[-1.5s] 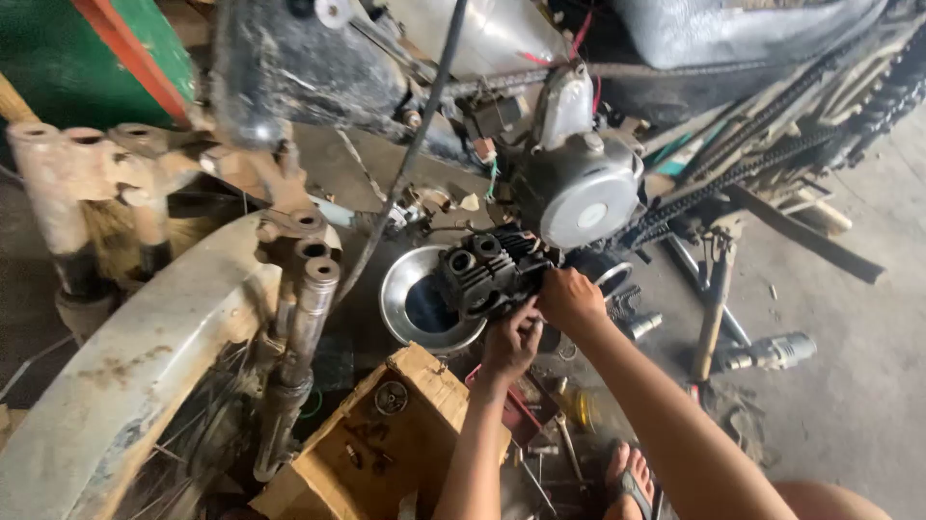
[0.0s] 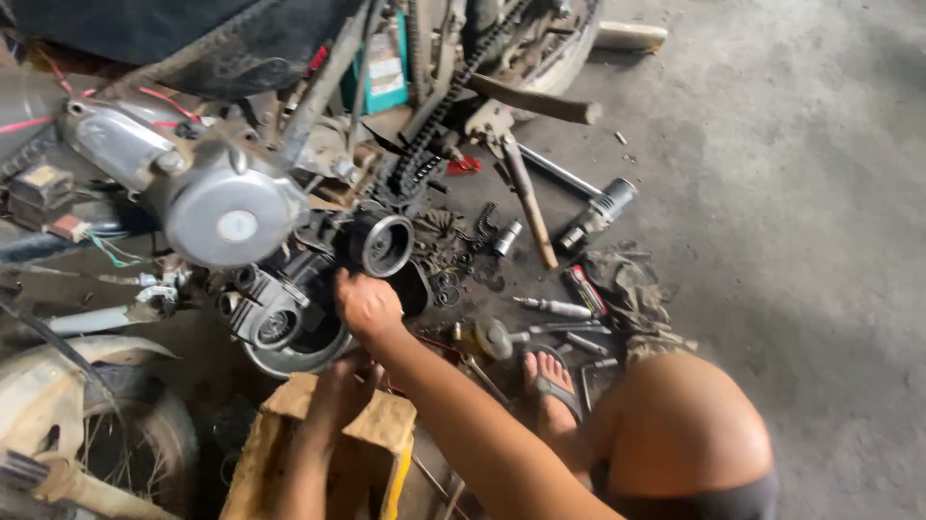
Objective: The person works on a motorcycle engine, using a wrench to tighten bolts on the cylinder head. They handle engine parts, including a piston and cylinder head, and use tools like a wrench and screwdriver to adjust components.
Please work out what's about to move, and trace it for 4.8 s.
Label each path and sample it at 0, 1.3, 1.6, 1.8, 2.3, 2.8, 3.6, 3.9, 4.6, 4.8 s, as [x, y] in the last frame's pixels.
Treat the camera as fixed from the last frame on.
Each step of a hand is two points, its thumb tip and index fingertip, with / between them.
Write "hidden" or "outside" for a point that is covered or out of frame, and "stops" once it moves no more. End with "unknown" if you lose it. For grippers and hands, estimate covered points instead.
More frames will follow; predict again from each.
open cardboard box: [340, 448] [340, 448] [324, 487] [325, 488] [335, 473] [353, 456] [382, 475] [378, 482] [388, 477] [373, 483]
left hand: [375, 370]/[375, 365] [255, 494]/[256, 456] [252, 514]/[259, 473] outside/[247, 491] outside/[215, 508] outside/[231, 517] outside outside/[227, 515] outside outside/[181, 514]
right hand: [344, 290]/[351, 281] [594, 265]/[585, 255] [383, 413]/[396, 391] [448, 409]/[451, 408] [391, 453]/[414, 474] [395, 460]/[411, 459] [366, 466]/[360, 433] [319, 473]/[325, 467] [337, 475]/[344, 459] [256, 494]/[269, 472]

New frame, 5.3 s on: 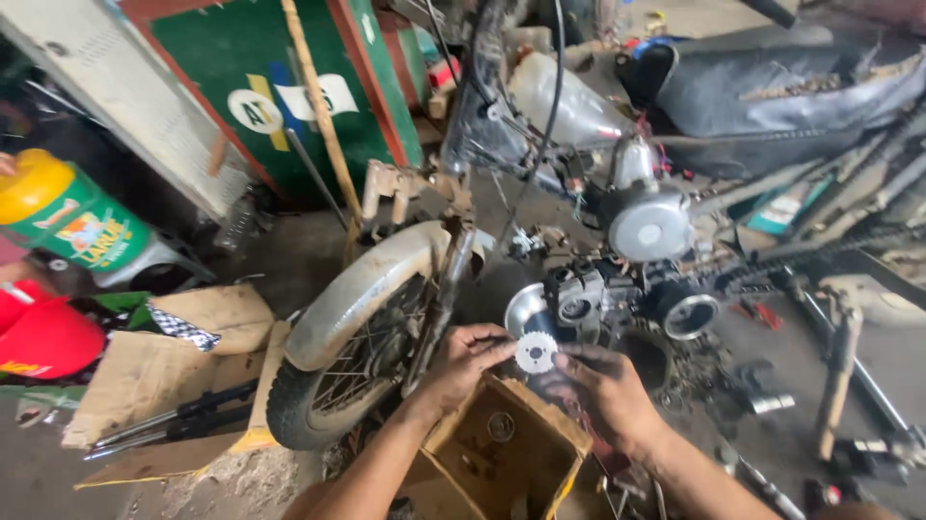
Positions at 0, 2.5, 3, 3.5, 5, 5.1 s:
small silver cam sprocket: [535, 352] hidden hidden [530, 391] [569, 322] [571, 323]
right hand: [565, 362]/[551, 355] [670, 316]/[713, 305] [667, 299]/[706, 288] [589, 338]/[588, 332] [570, 324]/[578, 309] [566, 326]/[577, 312]

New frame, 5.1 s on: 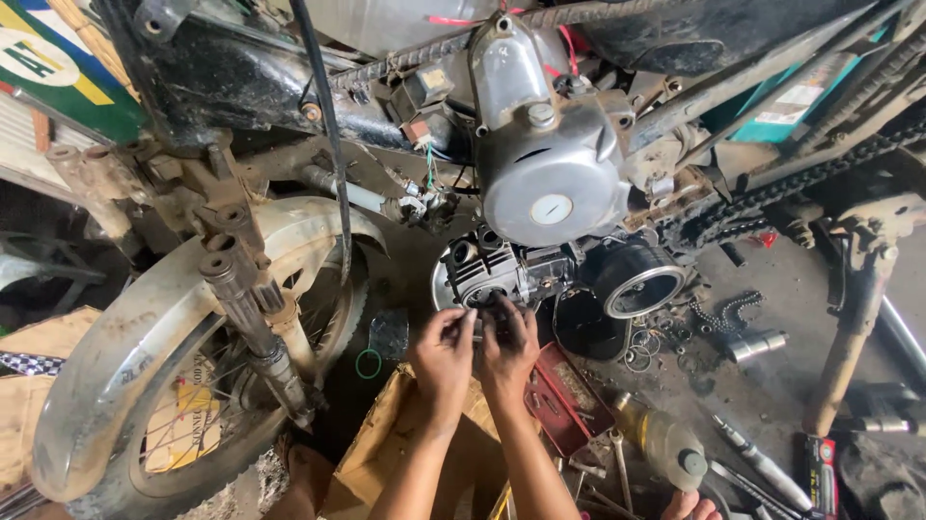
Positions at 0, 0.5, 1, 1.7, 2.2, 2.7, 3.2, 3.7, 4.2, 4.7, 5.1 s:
left hand: [480, 315]/[472, 317] [395, 312]/[418, 304] [408, 299]/[436, 289] [401, 308]/[424, 296] [415, 295]/[446, 281] [414, 300]/[439, 292] [416, 297]/[446, 283] [428, 292]/[463, 281] [444, 308]/[446, 298] [484, 301]/[439, 244] [483, 291]/[442, 246]

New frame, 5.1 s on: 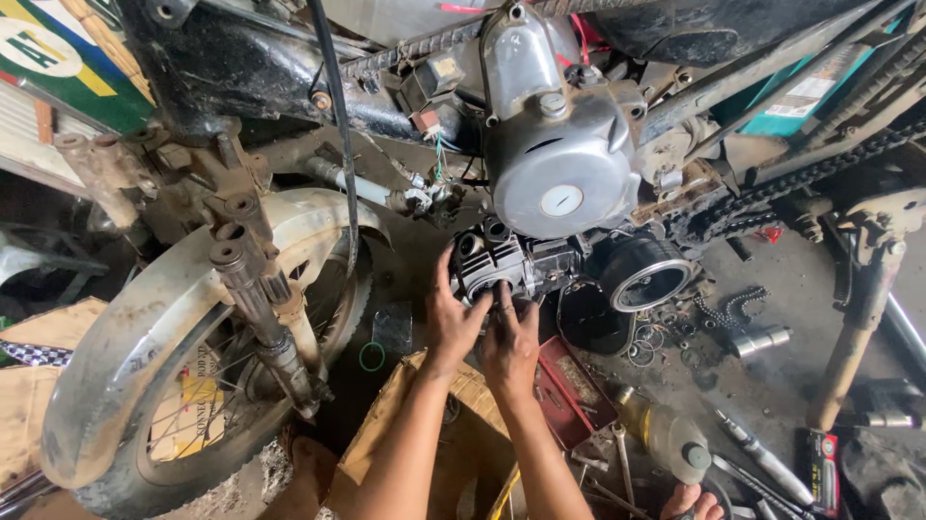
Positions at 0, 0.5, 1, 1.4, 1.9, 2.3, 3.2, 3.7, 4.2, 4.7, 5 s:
left hand: [495, 292]/[454, 246] [487, 297]/[434, 241] [510, 291]/[460, 231] [504, 297]/[464, 232] [491, 306]/[448, 251] [498, 306]/[473, 238] [508, 286]/[470, 239] [512, 293]/[477, 248] [513, 293]/[478, 252] [516, 300]/[482, 259] [515, 295]/[485, 250]
right hand: [491, 323]/[499, 282] [484, 328]/[502, 280] [484, 331]/[504, 285] [494, 331]/[508, 281] [495, 328]/[506, 281] [483, 337]/[498, 284] [496, 371]/[510, 346] [538, 341]/[534, 357] [512, 424]/[514, 409] outside outside

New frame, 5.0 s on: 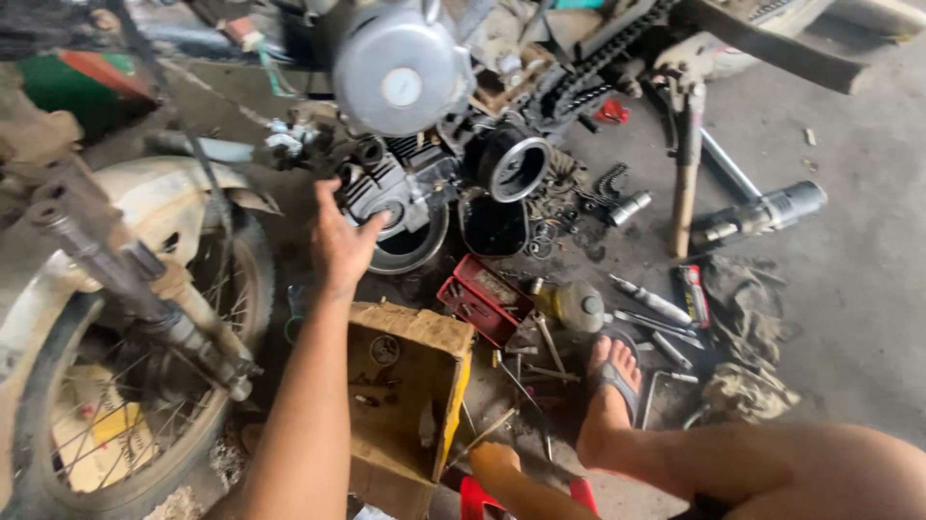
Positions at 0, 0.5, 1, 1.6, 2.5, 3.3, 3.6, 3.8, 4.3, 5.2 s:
long black-handled screwdriver: [472, 430] [468, 444] [447, 506] [225, 422] outside [26, 358] [89, 353] [140, 337] [65, 347] [48, 344]
left hand: [383, 222]/[338, 185] [377, 222]/[329, 189] [373, 222]/[328, 189] [359, 226]/[319, 194] [363, 213]/[294, 199] [369, 211]/[306, 201] [369, 215]/[309, 201] [371, 222]/[311, 202] [371, 221]/[312, 205] [363, 220]/[310, 200]
right hand: [485, 466]/[484, 465] [511, 445]/[512, 447] [512, 436]/[518, 441] [464, 350]/[455, 314] [428, 376]/[418, 327] [394, 353]/[396, 309] [380, 343]/[393, 297] [413, 326]/[406, 295] [413, 350]/[417, 306] [415, 360]/[418, 306]

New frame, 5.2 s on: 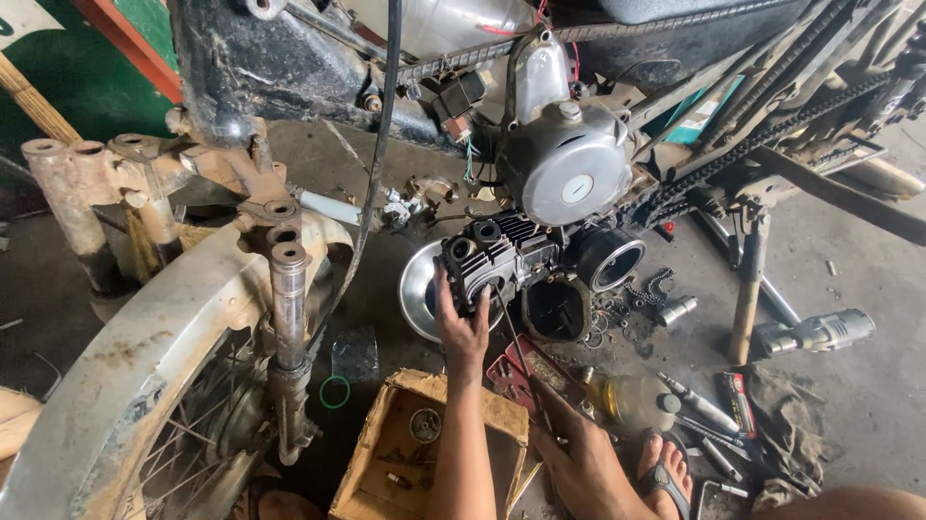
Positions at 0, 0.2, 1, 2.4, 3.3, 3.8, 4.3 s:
long black-handled screwdriver: [532, 390] [533, 390] [522, 386] [560, 386] [634, 320] [609, 316] [608, 301]
right hand: [537, 435]/[536, 381] [541, 439]/[539, 389] [519, 418]/[519, 375] [558, 391]/[538, 371] [642, 314]/[652, 256] [613, 289]/[616, 252] [590, 298]/[654, 239]

